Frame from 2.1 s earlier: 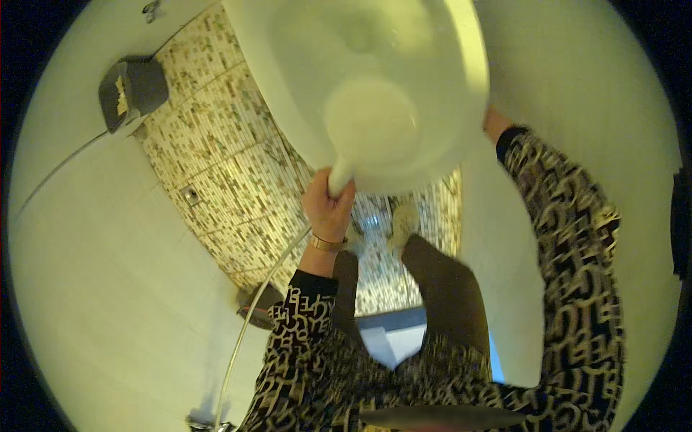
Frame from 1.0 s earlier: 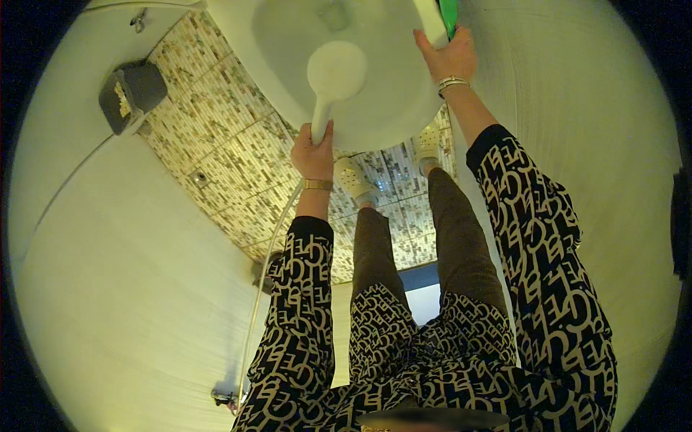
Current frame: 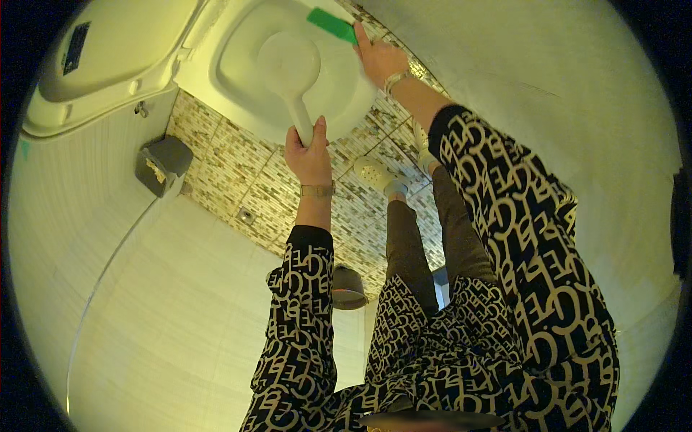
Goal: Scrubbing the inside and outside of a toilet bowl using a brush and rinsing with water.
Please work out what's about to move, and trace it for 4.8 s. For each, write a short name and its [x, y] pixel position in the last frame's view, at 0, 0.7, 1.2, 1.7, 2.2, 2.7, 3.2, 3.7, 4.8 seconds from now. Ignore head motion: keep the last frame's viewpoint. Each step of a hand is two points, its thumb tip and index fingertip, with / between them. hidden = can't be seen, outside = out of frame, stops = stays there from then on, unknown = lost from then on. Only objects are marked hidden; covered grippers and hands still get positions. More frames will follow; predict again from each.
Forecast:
white handheld shower head: [291, 73] [232, 151] [192, 149] [185, 126] [60, 161] [51, 256] [45, 273] [38, 222] [130, 140]
green scrub brush: [341, 29] [258, 112] [285, 49] outside [327, 66] [89, 32] hidden outside outside
white toilet seat: [114, 65] [114, 65] [114, 65] [114, 65] [114, 65] [114, 65] [89, 50] [98, 53] [233, 11]
left hand: [319, 118]/[316, 132] [263, 179]/[266, 186] [227, 162]/[233, 166] [232, 155]/[237, 159] [111, 174]/[121, 177] [97, 282]/[109, 279] [92, 300]/[103, 297] [78, 252]/[88, 253] [174, 198]/[180, 206]
right hand: [354, 50]/[357, 22] [271, 139]/[273, 101] [222, 113]/[228, 90] [336, 3]/outside [339, 86]/[344, 67] [102, 54]/[112, 13] [124, 13]/outside [176, 1]/outside outside

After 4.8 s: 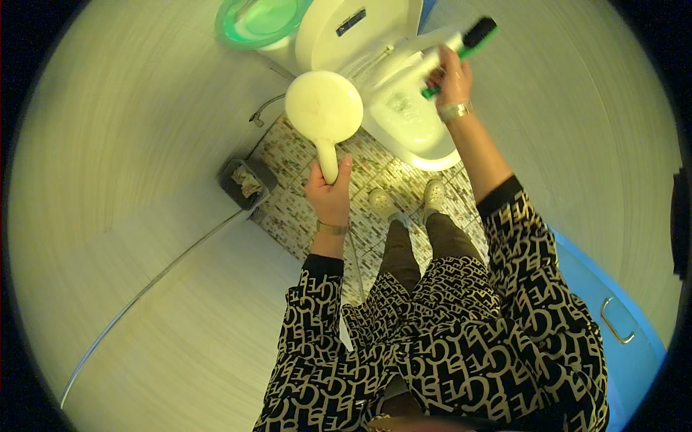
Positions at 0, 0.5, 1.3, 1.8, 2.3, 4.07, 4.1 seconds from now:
white handheld shower head: [324, 114] [349, 132] [382, 111] [337, 115] [324, 124] [241, 132] [244, 134]
green scrub brush: [463, 54] [476, 160] [463, 120] [422, 124] [378, 131] [292, 53] [295, 55]
white toilet seat: [409, 70] [415, 112] [426, 106] [408, 119] stops
white toilet lid: [357, 27] [357, 27] [357, 27] [357, 27] [357, 27] [281, 75] [281, 76]
left hand: [347, 157]/[343, 167] [363, 179]/[358, 186] [395, 159]/[391, 165] [363, 157]/[360, 162] [350, 158]/[348, 167] [280, 169]/[280, 178] [280, 171]/[280, 181]
right hand: [444, 46]/[447, 57] [464, 157]/[465, 168] [477, 129]/[467, 115] [424, 79]/[429, 76] [389, 146]/[387, 131] [271, 4]/[268, 12] [269, 6]/[267, 14]

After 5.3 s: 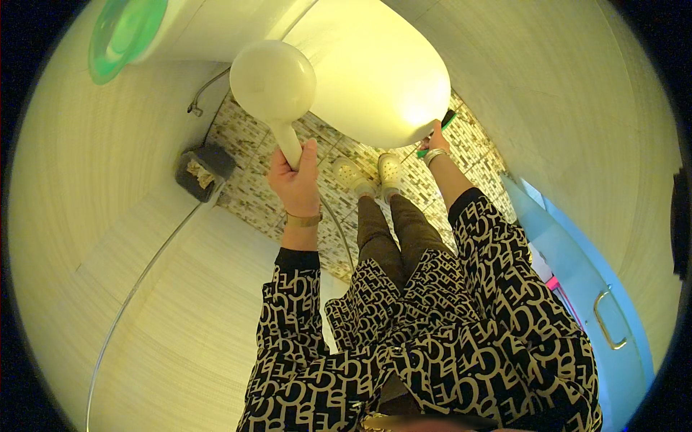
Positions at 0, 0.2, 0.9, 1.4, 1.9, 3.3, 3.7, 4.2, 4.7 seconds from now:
white handheld shower head: [274, 91] [272, 95] [256, 89] [193, 118] [206, 116] [177, 76] [178, 56] [153, 64] [163, 33]
green scrub brush: [439, 132] [457, 108] [407, 42] [318, 30] [322, 35] [322, 14] outside hidden hidden
white toilet lid: [370, 73] [354, 69] stops
left hand: [306, 140]/[306, 152] [310, 143]/[310, 155] [299, 133]/[297, 142] [240, 145]/[239, 154] [244, 144]/[245, 150] [212, 106]/[211, 118] [211, 87]/[210, 99] [179, 105]/[181, 123] [177, 85]/[176, 95]
right hand: [440, 120]/[428, 131] [450, 109]/[450, 117] [408, 54]/[416, 45] [319, 32]/[329, 29] [342, 43]/[332, 28] [329, 20]/[333, 17] outside unknown

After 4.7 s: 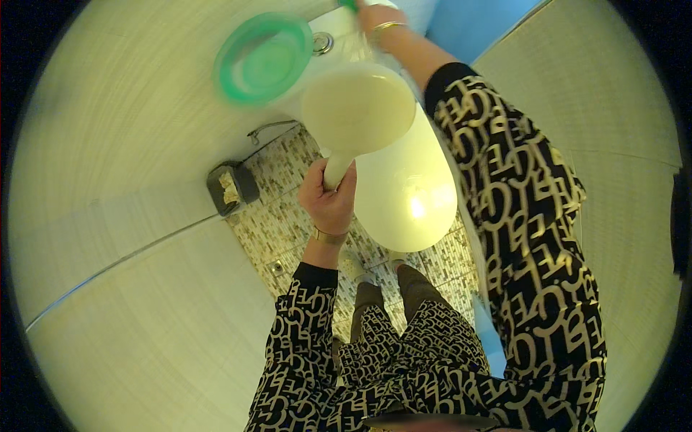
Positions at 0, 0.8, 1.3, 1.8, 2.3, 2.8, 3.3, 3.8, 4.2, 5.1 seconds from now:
white handheld shower head: [356, 117] [328, 142] [251, 125] [248, 114] [260, 143] [263, 165] [291, 172] [302, 172] [303, 185] [295, 210]
green scrub brush: [349, 4] [334, 36] [364, 50] [399, 59] [340, 108] [323, 114] [371, 155] [386, 149] [396, 118] [392, 205]
green plastic basin: [264, 58] [275, 55] [303, 52] [332, 55] [332, 55] [332, 55] hidden hidden hidden hidden
left hand: [347, 161]/[338, 164] [322, 184]/[312, 180] [266, 167]/[263, 171] [270, 153]/[270, 159] [286, 180]/[287, 186] [287, 199]/[289, 205] [308, 205]/[308, 210] [321, 206]/[321, 209] [321, 219]/[320, 225] [316, 243]/[316, 245]
right hand: [360, 16]/outside [309, 48]/[335, 45] [345, 53]/[351, 59] [397, 52]/[399, 63] [346, 116]/[353, 103] [326, 121]/[340, 119] [372, 162]/[378, 164] [385, 158]/[393, 163] [390, 129]/[399, 134] [397, 210]/[404, 205]

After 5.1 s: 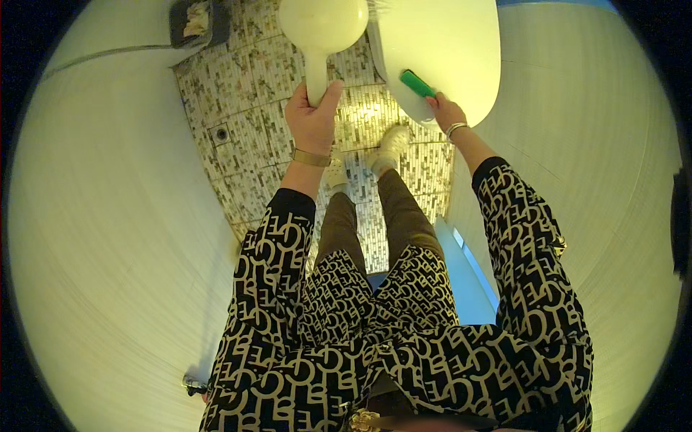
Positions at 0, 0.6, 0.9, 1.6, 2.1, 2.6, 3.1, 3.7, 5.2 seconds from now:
white handheld shower head: [322, 24] [325, 63] [348, 78] [391, 98] [389, 95] [415, 95] [445, 59] [457, 40] [456, 80]
green scrub brush: [422, 87] [398, 52] [417, 115] [448, 104] [414, 112] [450, 51] [473, 15] [464, 67] [463, 103]
left hand: [336, 84]/[332, 88] [331, 116]/[326, 121] [347, 132]/[341, 131] [386, 150]/[379, 147] [386, 148]/[377, 150] [392, 146]/[381, 147] [405, 116]/[390, 113] [415, 72]/[411, 72] [427, 39]/[421, 41]
right hand: [428, 96]/[434, 95] [399, 58]/[412, 59] [425, 121]/[431, 118] [448, 113]/[449, 120] [417, 125]/[421, 126] [437, 62]/[432, 69] [445, 35]/[432, 29] [457, 63]/[444, 51] [457, 99]/[452, 90]

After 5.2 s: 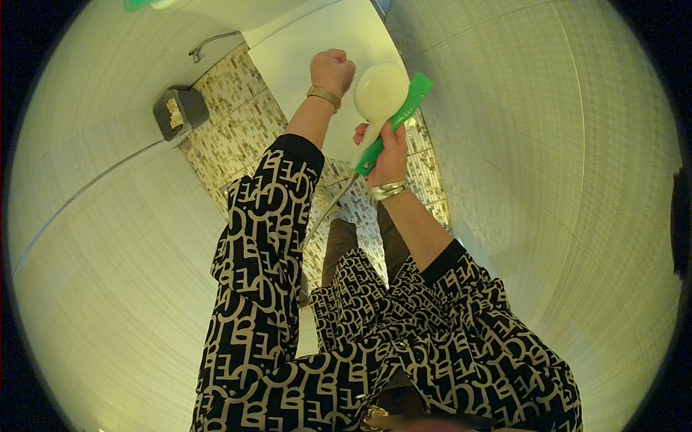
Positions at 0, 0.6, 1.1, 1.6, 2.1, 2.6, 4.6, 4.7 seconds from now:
white handheld shower head: [381, 99] [421, 82] [420, 82] [420, 82] [410, 82] [372, 80] [280, 154] [275, 165]
green scrub brush: [397, 121] [422, 115] [427, 115] [426, 116] [420, 114] [403, 101] [333, 100] [344, 125]
left hand: [347, 66]/[342, 70] [388, 28]/[388, 60] [391, 51]/[385, 49] [410, 38]/[399, 50] [369, 56]/[374, 45] [381, 112]/[370, 102] [295, 174]/[287, 162] [290, 182]/[281, 169]
right hand: [387, 119]/[382, 111] [417, 106]/[412, 99] [419, 108]/[412, 98] [419, 109]/[410, 97] [410, 108]/[402, 98] [387, 109]/[386, 95] [343, 112]/[344, 103] [355, 134]/[357, 125]

